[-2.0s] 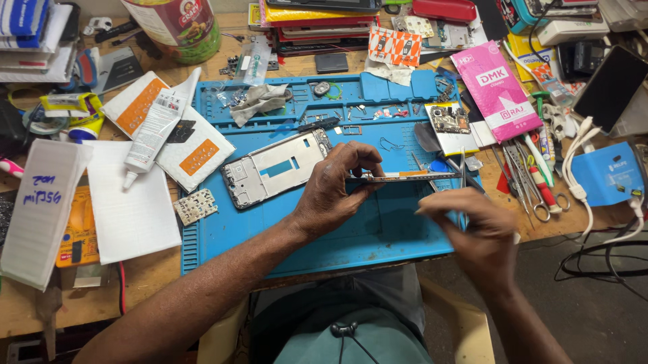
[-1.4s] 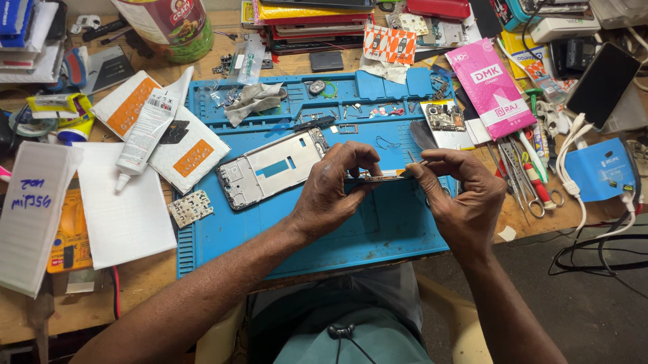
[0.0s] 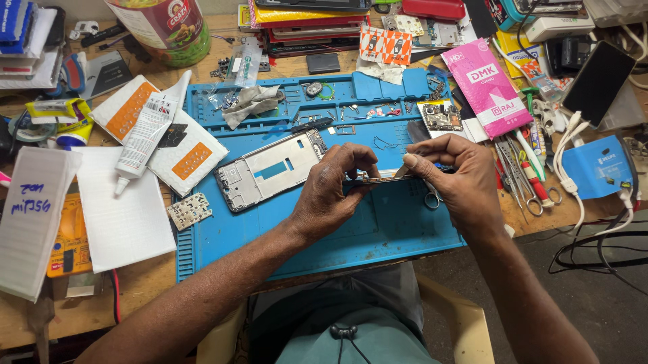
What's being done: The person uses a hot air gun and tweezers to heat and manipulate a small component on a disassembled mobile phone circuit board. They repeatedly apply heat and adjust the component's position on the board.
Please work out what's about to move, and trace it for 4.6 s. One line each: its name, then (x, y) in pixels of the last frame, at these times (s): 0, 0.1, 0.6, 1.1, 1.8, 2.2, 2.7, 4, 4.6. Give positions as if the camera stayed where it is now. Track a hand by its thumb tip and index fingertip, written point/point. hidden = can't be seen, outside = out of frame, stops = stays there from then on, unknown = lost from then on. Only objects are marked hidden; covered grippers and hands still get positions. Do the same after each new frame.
right hand: (408, 162)/(412, 151) (408, 161)/(411, 151) (409, 163)/(415, 152) (405, 162)/(405, 148) (402, 167)/(403, 153) (404, 166)/(405, 151) (404, 171)/(409, 157) (399, 168)/(399, 156) (402, 173)/(405, 158)

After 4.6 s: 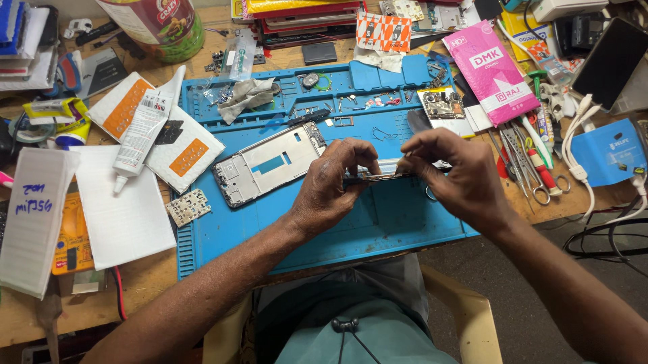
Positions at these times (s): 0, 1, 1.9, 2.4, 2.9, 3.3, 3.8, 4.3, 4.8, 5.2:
thin metal scalpel blade: (402, 164) (402, 166) (409, 154) (409, 153) (410, 152) (409, 153) (401, 165) (401, 166) (413, 159) (414, 169)
right hand: (403, 164)/(406, 149) (403, 165)/(407, 151) (413, 160)/(418, 157) (410, 163)/(419, 158) (410, 163)/(421, 158) (409, 166)/(419, 161) (406, 156)/(408, 150) (406, 156)/(407, 151) (419, 153)/(426, 147) (414, 176)/(423, 170)

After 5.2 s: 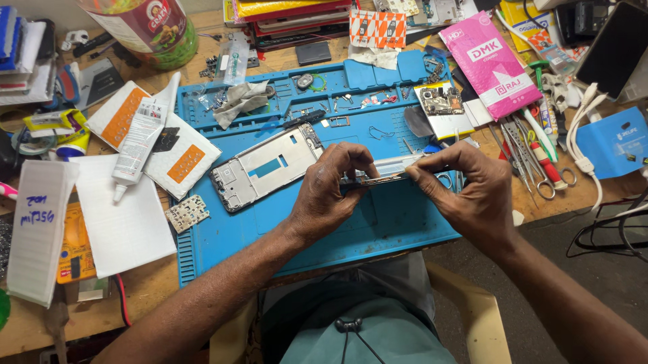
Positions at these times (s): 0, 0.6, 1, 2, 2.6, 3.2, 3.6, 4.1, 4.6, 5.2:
thin metal scalpel blade: (413, 167) (410, 183) (404, 191) (398, 177) (399, 176) (397, 176) (400, 176) (398, 177) (397, 191) (397, 209)
right hand: (413, 174)/(422, 168) (414, 189)/(425, 186) (408, 200)/(414, 201) (405, 175)/(407, 163) (400, 166)/(399, 160) (399, 165)/(400, 160) (404, 171)/(408, 161) (403, 165)/(403, 161) (428, 192)/(423, 165) (407, 184)/(406, 171)

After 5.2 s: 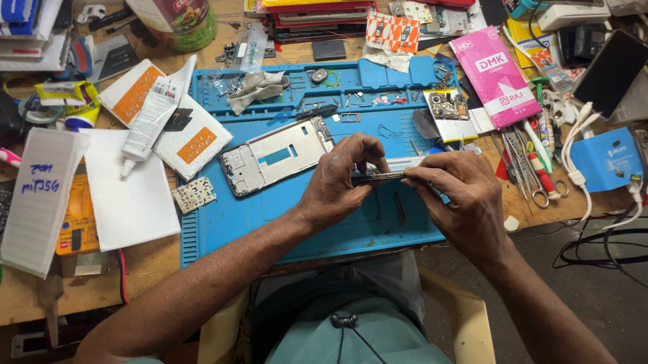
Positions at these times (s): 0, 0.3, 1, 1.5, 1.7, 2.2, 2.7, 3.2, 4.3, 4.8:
thin metal scalpel blade: (399, 207) (399, 207) (399, 207) (391, 204) (389, 202) (444, 205) (421, 183) (420, 182) (409, 181) (411, 177)
left hand: (385, 181)/(381, 158) (384, 181)/(383, 157) (385, 182)/(382, 159) (379, 181)/(377, 154) (376, 180)/(375, 153) (373, 193)/(383, 163) stops
right hand: (409, 184)/(411, 171) (411, 184)/(414, 174) (409, 181)/(417, 168) (401, 225)/(396, 209) (400, 223)/(390, 201) (454, 195)/(456, 185) (431, 181)/(439, 175) (426, 182)/(432, 174) (418, 180)/(425, 165) (423, 170)/(430, 159)

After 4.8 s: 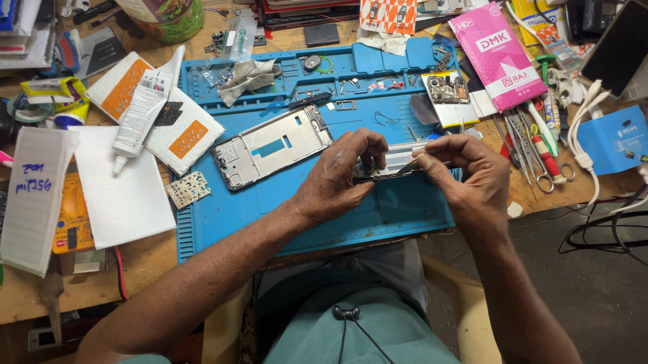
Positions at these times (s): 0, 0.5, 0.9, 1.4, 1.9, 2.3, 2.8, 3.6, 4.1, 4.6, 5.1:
phone chassis with orange strip: (403, 161) (402, 146) (419, 142) (460, 145) (378, 168) (379, 166) (383, 167) (387, 169) (391, 159) stops
thin metal scalpel blade: (410, 165) (462, 146) (462, 127) (459, 141) (457, 154) (455, 164) (413, 195) (440, 174) (427, 142) (430, 149) (434, 156)
left hand: (374, 184)/(385, 152) (378, 163)/(375, 136) (366, 205)/(367, 108) (406, 205)/(438, 125) (370, 167)/(375, 162) (370, 164)/(369, 161) (374, 169)/(371, 165) (390, 176)/(371, 167) (391, 163)/(377, 153) (391, 168)/(377, 157) (378, 162)/(374, 151)
right hand: (423, 157)/(430, 145) (451, 175)/(481, 147) (378, 192)/(471, 141) (469, 187)/(550, 177) (436, 180)/(475, 146) (455, 170)/(462, 156) (428, 212)/(422, 200) (445, 180)/(451, 173) (443, 154)/(438, 140) (449, 201)/(444, 187) (432, 208)/(432, 190)

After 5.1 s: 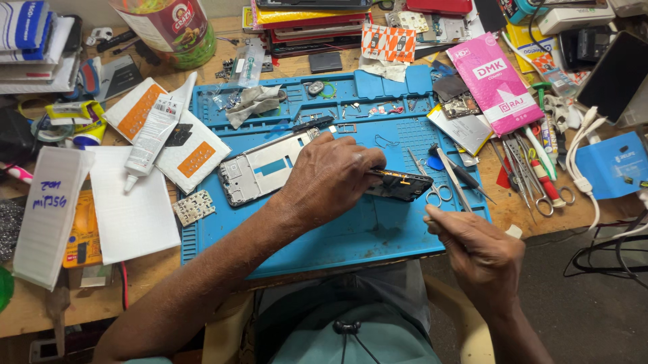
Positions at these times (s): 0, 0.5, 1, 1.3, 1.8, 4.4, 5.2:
phone chassis with orange strip: (387, 182) (390, 186) (391, 187) (391, 190) (390, 192) (536, 319) (526, 269)
thin metal scalpel blade: (432, 179) (435, 186) (433, 185) (434, 190) (443, 187) (410, 204) (410, 204)
left hand: (379, 183)/(375, 172) (379, 187)/(376, 181) (381, 189)/(378, 182) (382, 193)/(376, 186) (382, 194)/(377, 186) (497, 299)/(491, 287) (482, 262)/(483, 261)
right hand: (432, 228)/(432, 211) (444, 194)/(451, 182) (442, 189)/(447, 179) (443, 197)/(452, 187) (455, 192)/(462, 191) (590, 241)/(605, 244) (503, 236)/(508, 236)

